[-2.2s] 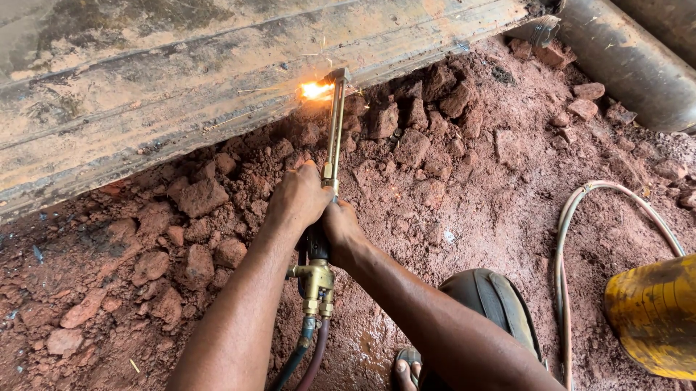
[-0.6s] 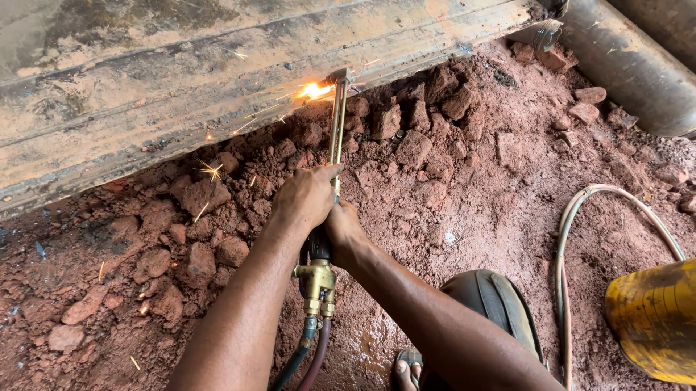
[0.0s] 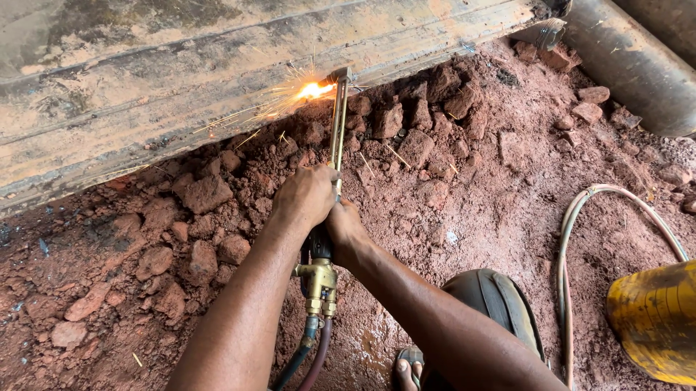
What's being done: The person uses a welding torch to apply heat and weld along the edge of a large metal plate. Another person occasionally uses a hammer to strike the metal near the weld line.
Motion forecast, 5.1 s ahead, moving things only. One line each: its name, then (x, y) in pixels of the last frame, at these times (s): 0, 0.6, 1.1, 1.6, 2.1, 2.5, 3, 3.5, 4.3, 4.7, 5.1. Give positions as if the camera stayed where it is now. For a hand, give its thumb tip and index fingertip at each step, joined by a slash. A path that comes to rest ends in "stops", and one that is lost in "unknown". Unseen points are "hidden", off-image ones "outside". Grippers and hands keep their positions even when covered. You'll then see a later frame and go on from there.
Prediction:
brass gas torch with hoses: (328, 195) (328, 196) (328, 196) (327, 196) (327, 197) (327, 197) (326, 197) (325, 198) (340, 191) (332, 186) (325, 181)
left hand: (328, 191)/(330, 181) (329, 193)/(332, 180) (327, 192)/(329, 181) (327, 191)/(328, 182) (328, 192)/(328, 184) (328, 191)/(327, 182) (327, 192)/(327, 182) (324, 189)/(324, 184) (347, 189)/(330, 188) (343, 191)/(327, 185) (338, 185)/(320, 186)
right hand: (325, 203)/(315, 207) (324, 202)/(314, 209) (324, 202)/(314, 210) (324, 204)/(313, 211) (323, 203)/(313, 212) (323, 201)/(311, 210) (322, 201)/(311, 212) (321, 199)/(310, 211) (331, 203)/(321, 208) (319, 200)/(312, 205) (310, 195)/(301, 205)

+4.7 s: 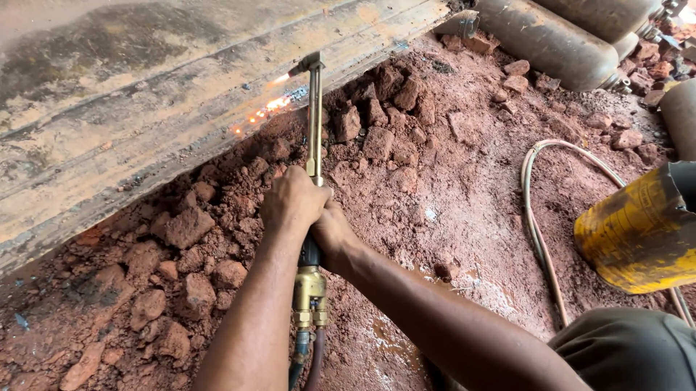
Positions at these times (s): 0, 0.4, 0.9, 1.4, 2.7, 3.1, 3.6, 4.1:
brass gas torch with hoses: (312, 189) (304, 185) (307, 207) (293, 211) (298, 207) stops
left hand: (323, 191)/(307, 190) (318, 186)/(301, 191) (318, 206)/(302, 209) (299, 209)/(293, 215) (307, 206)/(297, 209) stops
right hand: (302, 205)/(297, 212) (293, 201)/(286, 213) (294, 212)/(283, 227) stops

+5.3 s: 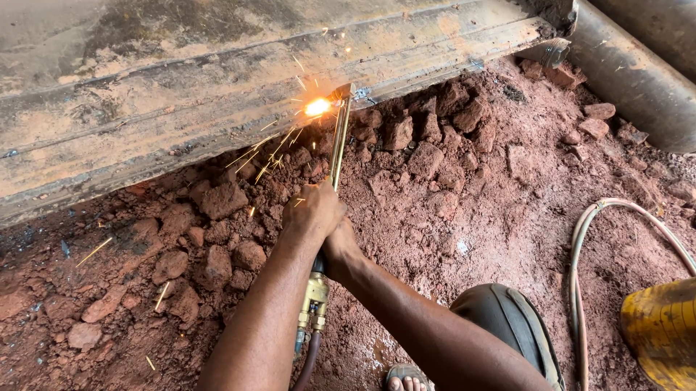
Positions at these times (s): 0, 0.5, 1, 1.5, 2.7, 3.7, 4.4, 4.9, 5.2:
left hand: (338, 205)/(324, 201) (338, 206)/(326, 205) (333, 220)/(327, 213) (337, 205)/(326, 206) (337, 205)/(326, 205) (334, 204)/(324, 206) (333, 204)/(324, 204) (330, 214)/(321, 209) (333, 205)/(322, 202)

